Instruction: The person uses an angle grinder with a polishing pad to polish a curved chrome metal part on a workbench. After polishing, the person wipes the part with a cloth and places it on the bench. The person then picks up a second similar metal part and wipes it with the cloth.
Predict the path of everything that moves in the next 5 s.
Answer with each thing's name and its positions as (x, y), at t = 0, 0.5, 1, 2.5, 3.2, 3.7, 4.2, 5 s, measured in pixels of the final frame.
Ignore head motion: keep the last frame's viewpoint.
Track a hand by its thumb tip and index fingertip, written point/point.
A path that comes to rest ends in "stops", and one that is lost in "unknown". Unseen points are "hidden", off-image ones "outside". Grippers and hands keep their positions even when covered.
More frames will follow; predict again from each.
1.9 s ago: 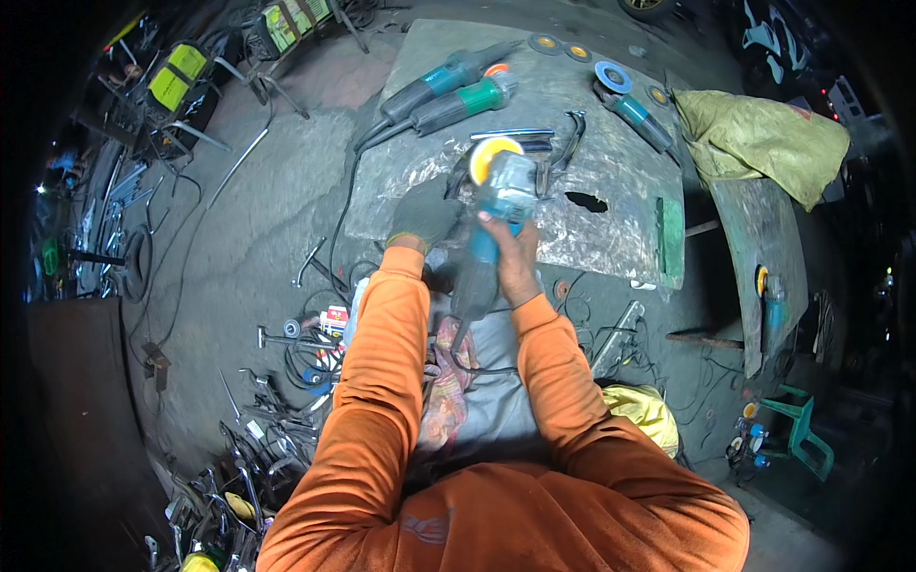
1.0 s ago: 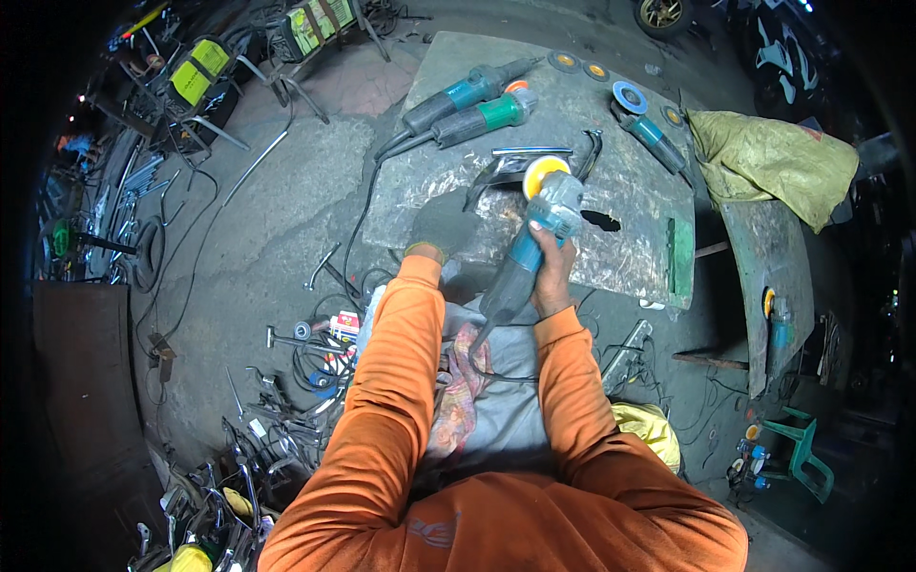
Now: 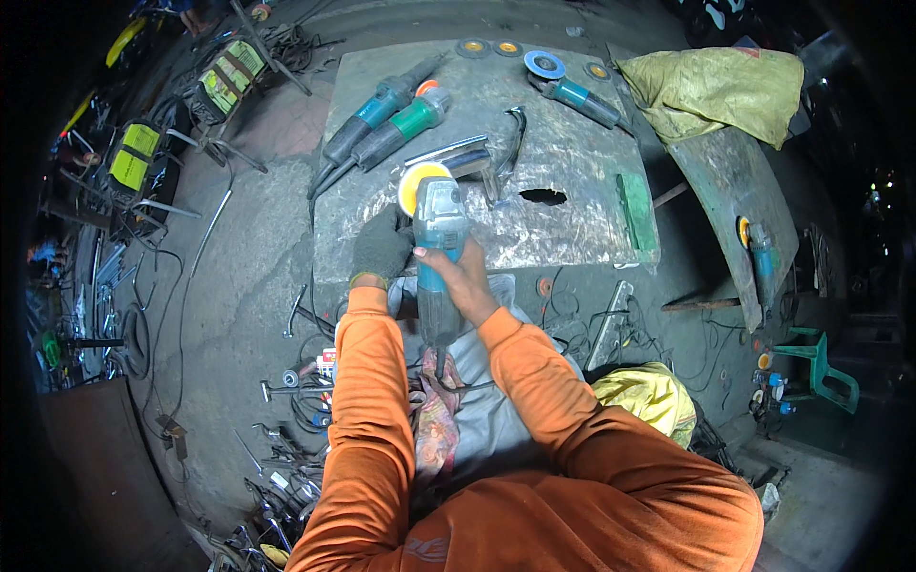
teal angle grinder with yellow polishing pad: (438, 246) (442, 242) (448, 239) (436, 250) (436, 251) (444, 243) (451, 242) (460, 239)
curved chrome metal part: (452, 166) (460, 164) (462, 161) (450, 167) (449, 166) (454, 166) (463, 161) (472, 157)
right hand: (420, 250)/(426, 232) (424, 246)/(430, 231) (430, 243)/(436, 229) (420, 257)/(421, 243) (420, 259)/(421, 244) (441, 269)/(428, 249) (444, 236)/(444, 227) (454, 234)/(454, 223)

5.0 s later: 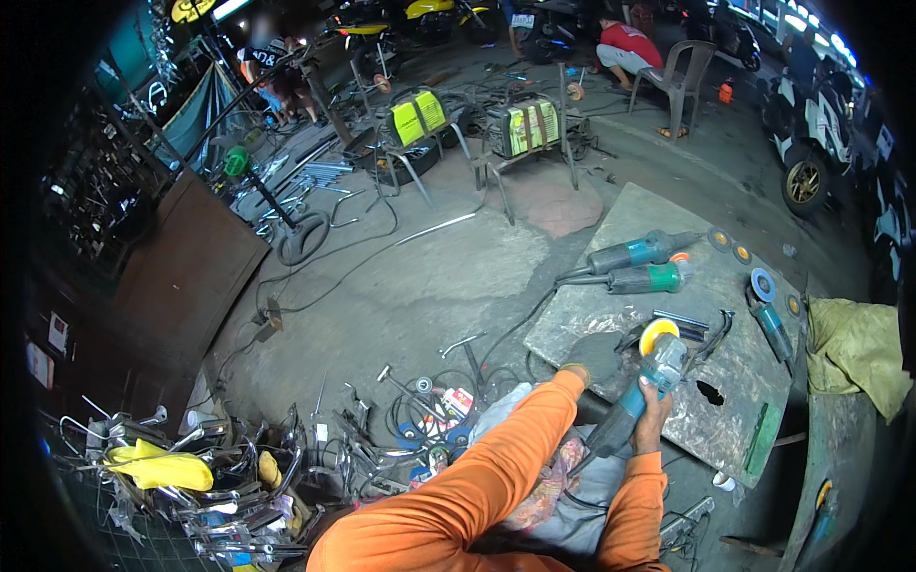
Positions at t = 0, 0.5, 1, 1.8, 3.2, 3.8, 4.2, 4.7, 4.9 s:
right hand: (644, 381)/(646, 374) (636, 379)/(638, 373) (629, 381)/(631, 373) (632, 379)/(634, 373) (621, 378)/(625, 370) stops

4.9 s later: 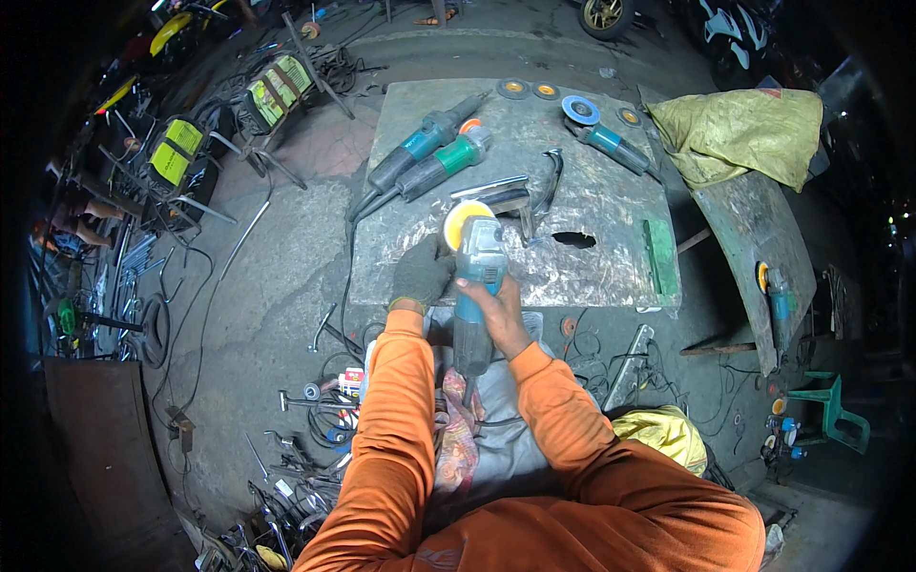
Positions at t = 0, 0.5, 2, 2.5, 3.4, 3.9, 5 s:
teal angle grinder with yellow polishing pad: (478, 277) (482, 270) (473, 278) (486, 275) (481, 275) (483, 275) (523, 271)
curved chrome metal part: (495, 199) (500, 197) (493, 199) (497, 199) (496, 199) (497, 199) (478, 208)
right hand: (462, 280)/(464, 271) (462, 273)/(471, 262) (458, 283)/(461, 270) (468, 278)/(474, 268) (462, 281)/(470, 269) (463, 280)/(472, 267) (524, 259)/(519, 258)

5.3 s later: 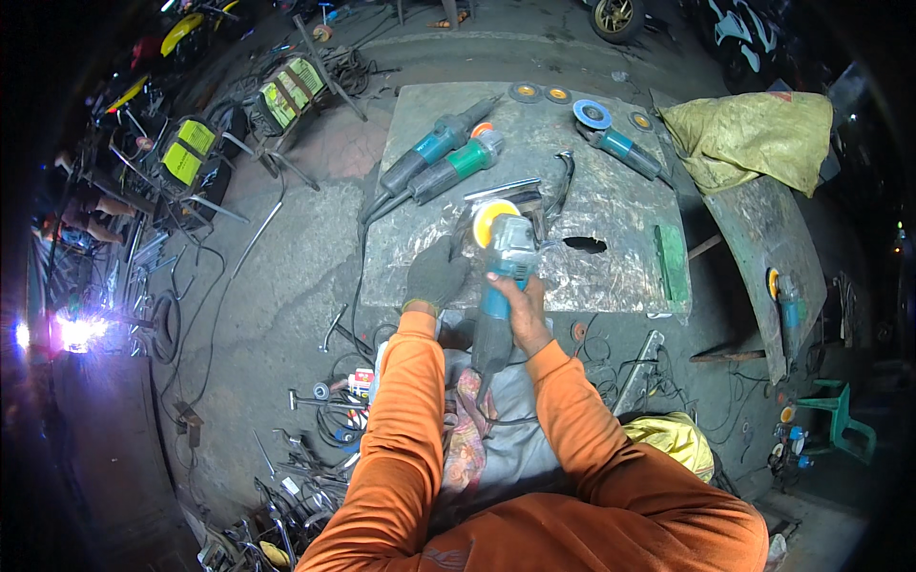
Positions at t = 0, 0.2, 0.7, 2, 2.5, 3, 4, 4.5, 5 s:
teal angle grinder with yellow polishing pad: (505, 276) (489, 280) (539, 267) (495, 275) (518, 271) (499, 275) stops
curved chrome metal part: (484, 204) (503, 202) (494, 213) (507, 198) (484, 207) (509, 200) stops
right hand: (492, 276)/(494, 268) (472, 283)/(477, 272) (548, 246)/(535, 249) (479, 278)/(486, 265) (505, 268)/(507, 261) (480, 278)/(488, 268) (486, 274)/(493, 268) (489, 276)/(495, 264) (485, 277)/(489, 269)

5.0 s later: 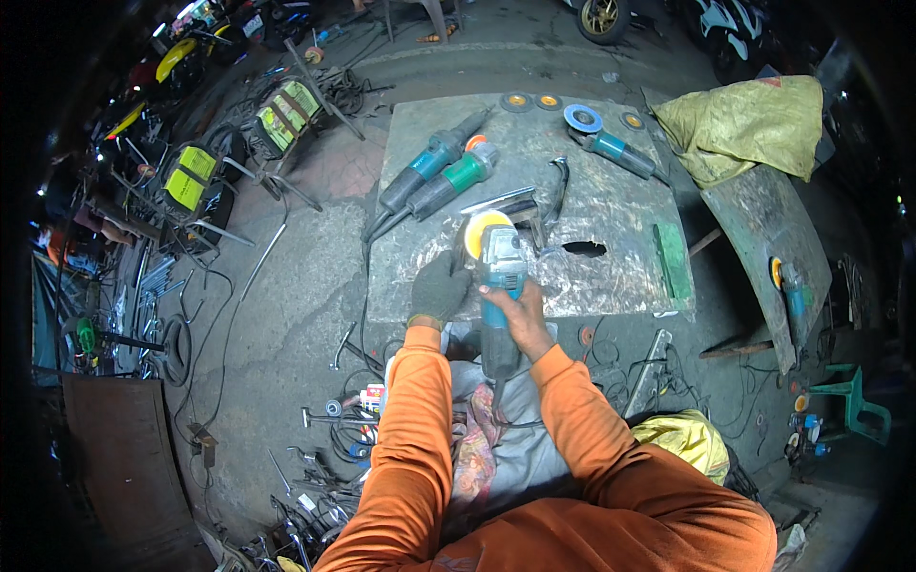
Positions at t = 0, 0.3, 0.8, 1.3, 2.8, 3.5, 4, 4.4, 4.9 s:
teal angle grinder with yellow polishing pad: (501, 286) (527, 275) (498, 289) (512, 284) stops
curved chrome metal part: (507, 210) (481, 223) (505, 212) (483, 215) (507, 209) stops
right hand: (486, 288)/(490, 280) (521, 269)/(519, 264) (481, 292)/(485, 279) (497, 286)/(499, 277) (489, 286)/(494, 272) stops

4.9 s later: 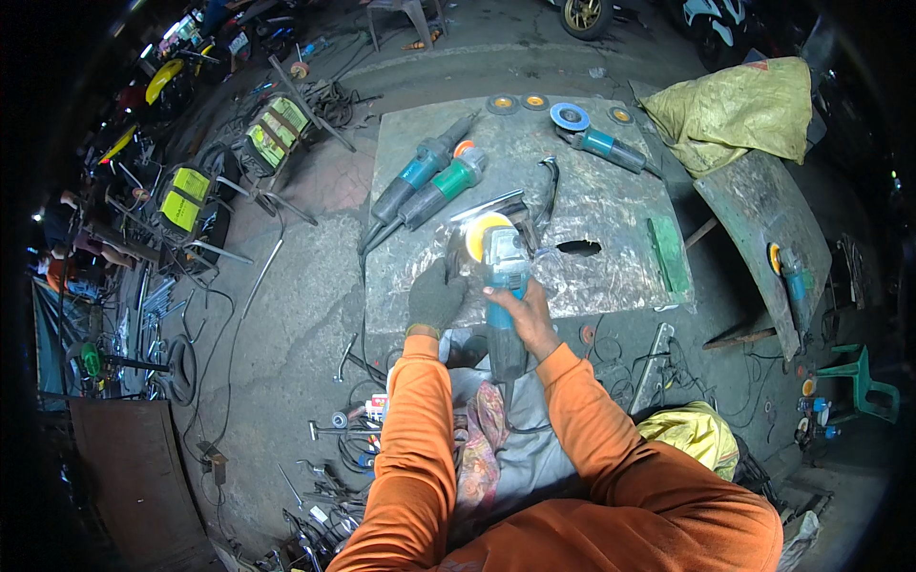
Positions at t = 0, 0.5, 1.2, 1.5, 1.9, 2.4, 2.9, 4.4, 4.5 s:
curved chrome metal part: (495, 210) (497, 215) (478, 223) (478, 216) (477, 220) (471, 234) (500, 218) (516, 223) (516, 223)
right hand: (489, 290)/(493, 280) (490, 294)/(490, 285) (507, 281)/(507, 276) (490, 296)/(489, 292) (508, 285)/(505, 281) (508, 287)/(505, 279) (490, 293)/(493, 281) stops

